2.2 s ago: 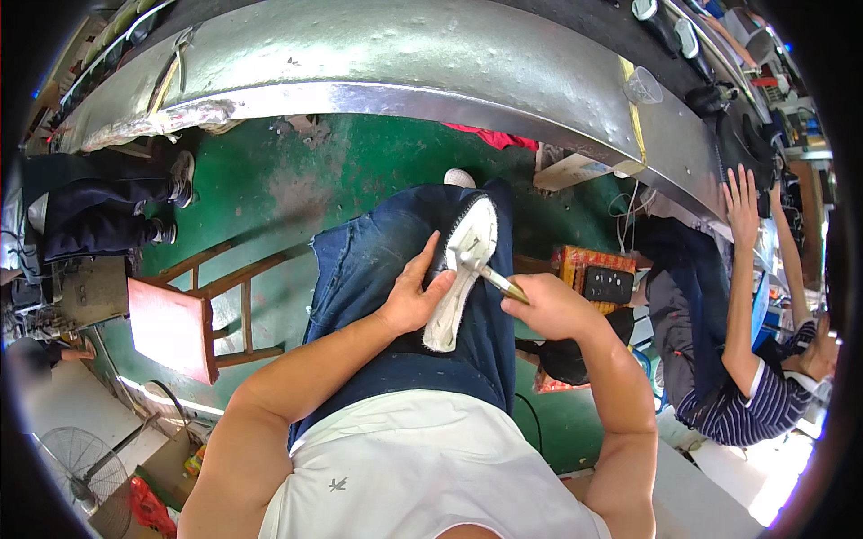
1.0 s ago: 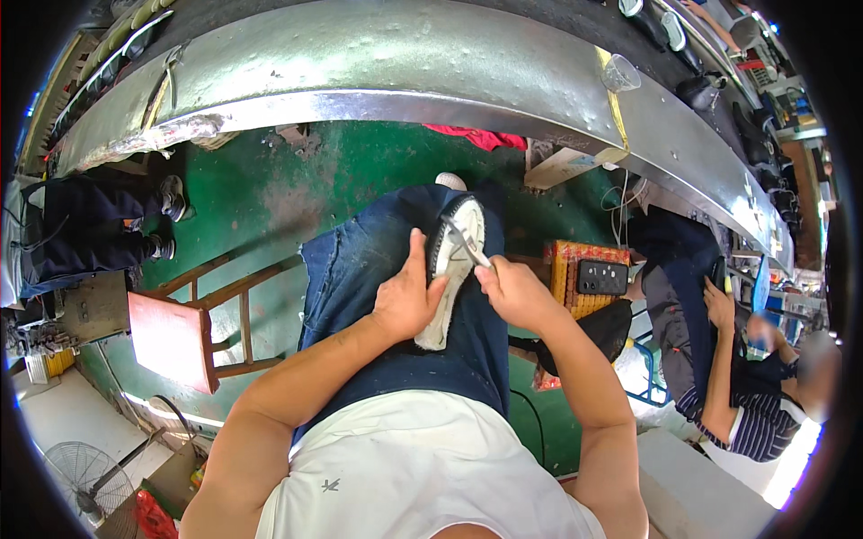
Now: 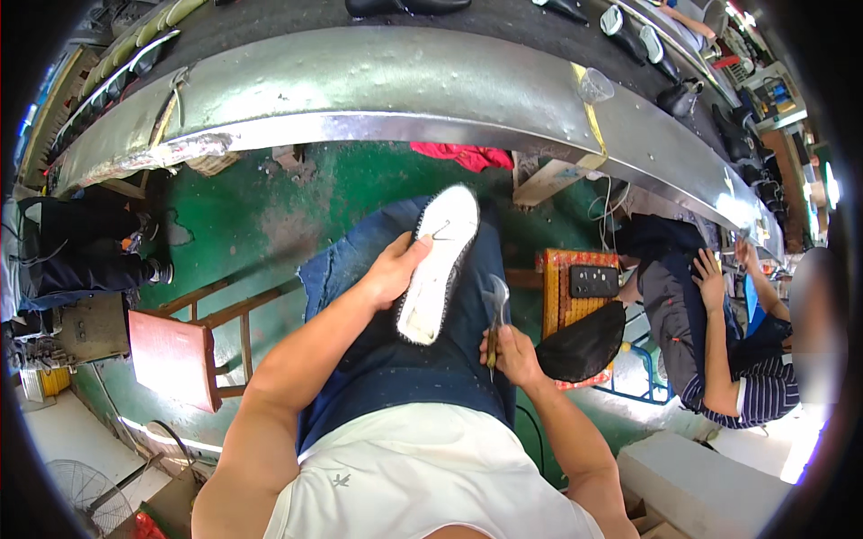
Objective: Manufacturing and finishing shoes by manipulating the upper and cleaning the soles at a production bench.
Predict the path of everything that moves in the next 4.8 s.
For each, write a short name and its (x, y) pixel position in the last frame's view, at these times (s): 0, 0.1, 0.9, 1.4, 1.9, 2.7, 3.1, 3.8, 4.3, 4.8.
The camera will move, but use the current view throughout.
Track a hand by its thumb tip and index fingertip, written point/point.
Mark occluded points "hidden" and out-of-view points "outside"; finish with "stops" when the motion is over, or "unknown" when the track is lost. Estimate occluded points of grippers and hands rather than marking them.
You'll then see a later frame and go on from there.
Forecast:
metal lasting pliers: (498, 318) (496, 317) (500, 282) (521, 217) (538, 149) (528, 130) (522, 240) (451, 310) (434, 299) (442, 313)
black ankle boot with white insole: (438, 264) (440, 233) (447, 99) outside (545, 13) stops
black ankle boot with white insole: hidden hidden outside outside outside outside (411, 282) (399, 304) (379, 302) (385, 299)
left hand: (429, 236)/(438, 238) (396, 196)/(441, 201) (401, 76)/(458, 85) (525, 7)/outside outside outside/(303, 3) (405, 315)/(369, 251) (405, 264)/(408, 219) (378, 270)/(379, 232) (389, 262)/(387, 231)
right hand: (502, 326)/(483, 339) (504, 326)/(484, 340) (500, 295)/(491, 304) (519, 238)/(528, 225) (557, 159)/(561, 133) (538, 146)/(549, 121) (505, 265)/(515, 254) (448, 344)/(439, 334) (428, 328)/(430, 317) (455, 351)/(458, 343)

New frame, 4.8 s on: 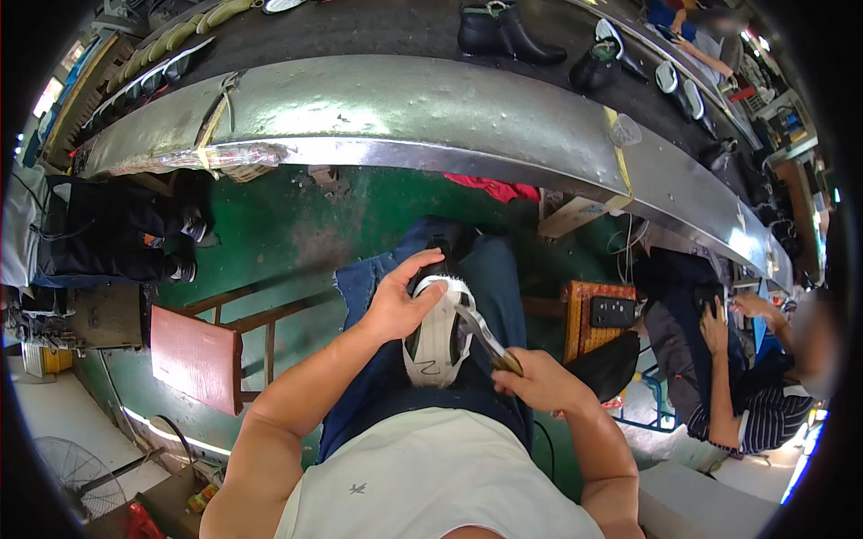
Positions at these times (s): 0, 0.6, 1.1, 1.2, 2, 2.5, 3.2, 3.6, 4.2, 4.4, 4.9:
metal lasting pliers: (487, 340) (508, 336) (492, 339) (490, 336) (485, 309) (501, 271) (500, 324) (538, 343) (520, 345) (525, 343) (522, 329)
black ankle boot with white insole: (438, 323) (468, 317) (478, 315) (478, 317) (467, 307) (466, 308) (472, 312) (483, 297) (493, 318) stops
left hand: (443, 290)/(442, 261) (442, 334)/(446, 300) (454, 354)/(444, 301) (455, 353)/(445, 302) (446, 301)/(441, 283) (464, 322)/(467, 285) (455, 354)/(438, 305) (507, 274)/(484, 219) (463, 308)/(462, 291) (465, 311)/(465, 293) (470, 317)/(464, 291)
right hand: (497, 374)/(499, 367) (507, 372)/(508, 359) (517, 362)/(513, 331) (519, 360)/(515, 332) (497, 334)/(504, 311) (508, 305)/(508, 308) (505, 349)/(507, 356) (529, 370)/(524, 365) (539, 370)/(535, 346) (547, 368)/(538, 347) (546, 351)/(551, 345)

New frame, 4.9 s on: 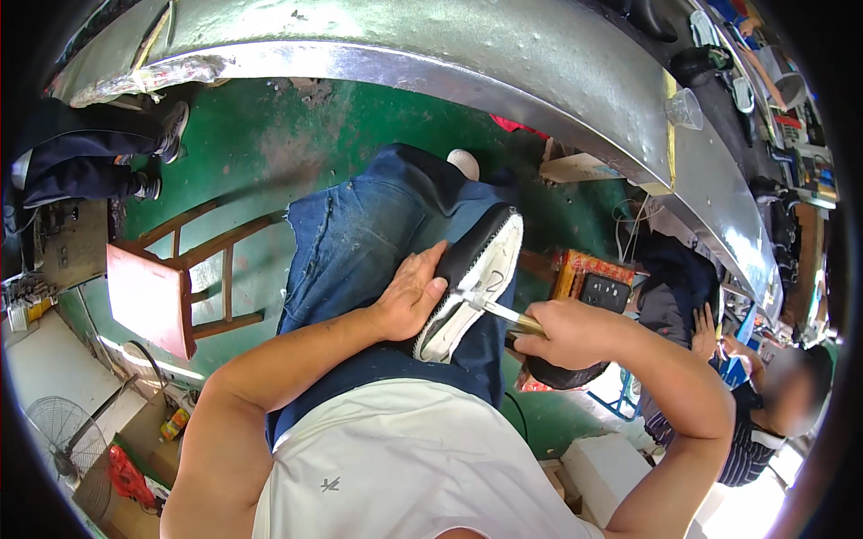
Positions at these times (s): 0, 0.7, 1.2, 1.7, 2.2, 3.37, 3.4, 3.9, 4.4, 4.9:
metal lasting pliers: (500, 311) (495, 315) (491, 294) (542, 280) (521, 257) (467, 349) (467, 348) (474, 331) (503, 349) (502, 327)
black ankle boot with white insole: (468, 284) (469, 273) (473, 270) (478, 280) (474, 279) (465, 279) (467, 279) (474, 282) (459, 272) (436, 252)
left hand: (440, 281)/(438, 244) (460, 304)/(454, 229) (462, 290)/(463, 233) (470, 289)/(496, 258) (469, 284)/(450, 224) (462, 289)/(448, 219) (458, 299)/(446, 228) (453, 320)/(443, 240) (415, 205)/(465, 212) (398, 196)/(460, 217)
right hand: (522, 346)/(530, 337) (512, 342)/(509, 306) (481, 317)/(488, 308) (535, 306)/(520, 307) (524, 286)/(517, 295) (474, 360)/(484, 351) (474, 364)/(483, 357) (483, 356)/(485, 353) (504, 344)/(486, 345) (488, 357)/(492, 350)

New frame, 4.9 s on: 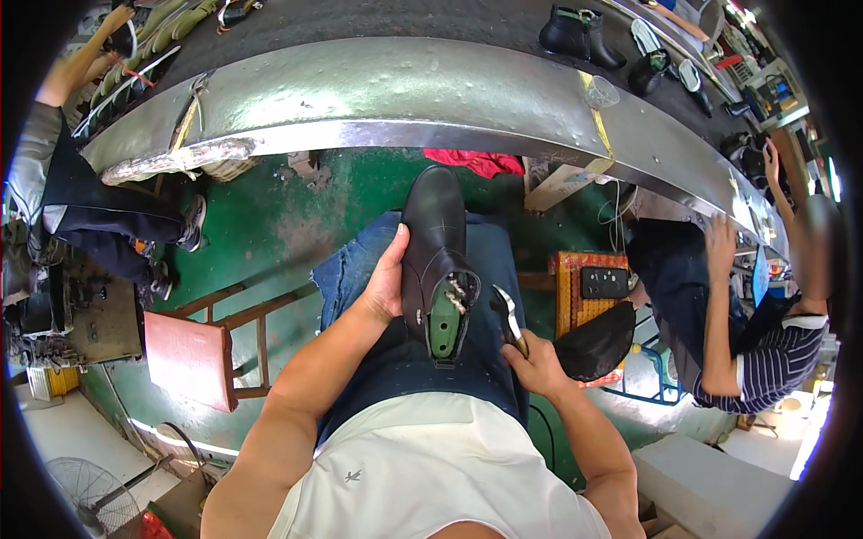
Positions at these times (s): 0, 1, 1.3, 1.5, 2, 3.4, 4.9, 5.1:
metal lasting pliers: (510, 321) (508, 326) (498, 332) (502, 344) (503, 330) (527, 170) (545, 128) (537, 120)
black ankle boot with white insole: (436, 263) (444, 289) (439, 292) (444, 294) (442, 291) (348, 55) (483, 10) (483, 10)
black shoe with orange laces: hidden hidden hidden hidden hidden outside outside (300, 6)
left hand: (396, 223)/(448, 234) (432, 253)/(437, 261) (440, 249)/(426, 265) (446, 253)/(433, 267) (435, 247)/(439, 271) (362, 114)/(338, 90) outside/(281, 7) outside/(285, 4)
right hand: (505, 349)/(508, 345) (531, 348)/(532, 322) (519, 354)/(527, 348) (521, 372)/(529, 361) (502, 360)/(510, 362) (528, 196)/(528, 169) (553, 140)/(550, 112) (546, 136)/(549, 108)

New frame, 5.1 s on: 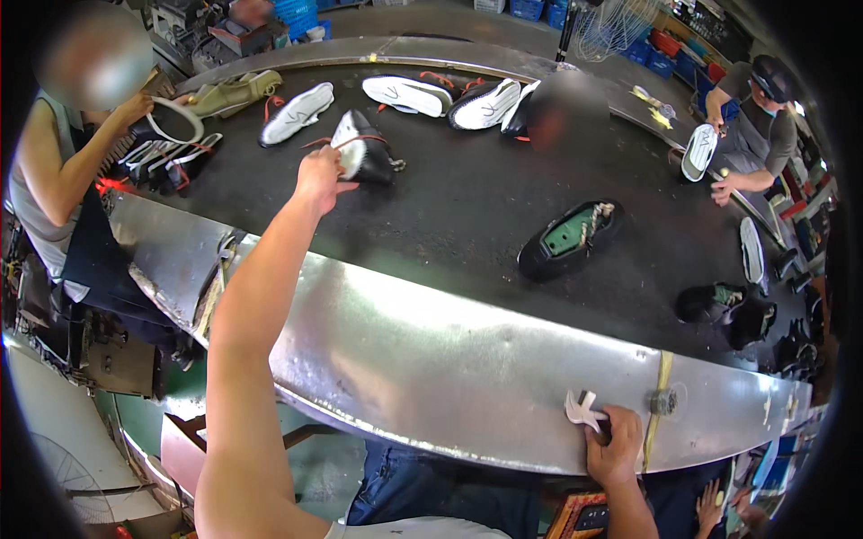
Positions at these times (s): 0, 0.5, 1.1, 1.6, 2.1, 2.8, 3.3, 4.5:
metal lasting pliers: (589, 416) (577, 399) (582, 385) (574, 378) (565, 454) (507, 524) outside (482, 526)
black shoe with orange laces: (363, 148) (333, 199) (445, 261) (334, 309) (385, 417) (443, 519) (434, 510) (448, 502)
left hand: (337, 143)/(344, 145) (301, 225)/(315, 226) (284, 349)/(295, 347) (207, 335)/(197, 320) (359, 490)/(335, 441) outside/(454, 507) (432, 524)/(441, 489) (456, 499)/(462, 473)
right hand: (591, 433)/(606, 410) (581, 420)/(599, 398) (582, 411)/(603, 389) (578, 403)/(598, 382) (548, 474)/(566, 458) outside/(482, 529) outside (470, 536)/(472, 537)

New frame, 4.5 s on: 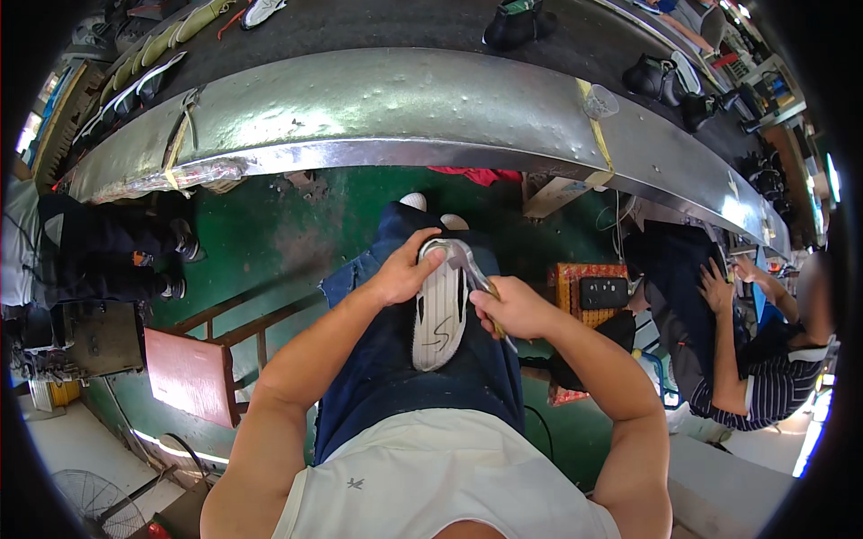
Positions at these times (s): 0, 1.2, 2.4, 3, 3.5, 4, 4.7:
metal lasting pliers: (479, 282) (502, 271) (506, 351) hidden hidden (461, 387) (468, 373)
black shoe with orange laces: (440, 303) (448, 302) (447, 285) (448, 325) (457, 337) (466, 316) (464, 272)
left hand: (440, 255)/(438, 233) (457, 242)/(456, 230) (444, 229)/(439, 213) (455, 337)/(461, 302) (462, 313)/(473, 328) (462, 277)/(477, 286) (454, 284)/(442, 244)
right hand: (471, 295)/(474, 305) (495, 285)/(493, 287) (515, 373)/(516, 367) (468, 315)/(440, 328) (482, 338)/(464, 355) (463, 362)/(480, 302) (482, 405)/(493, 379)

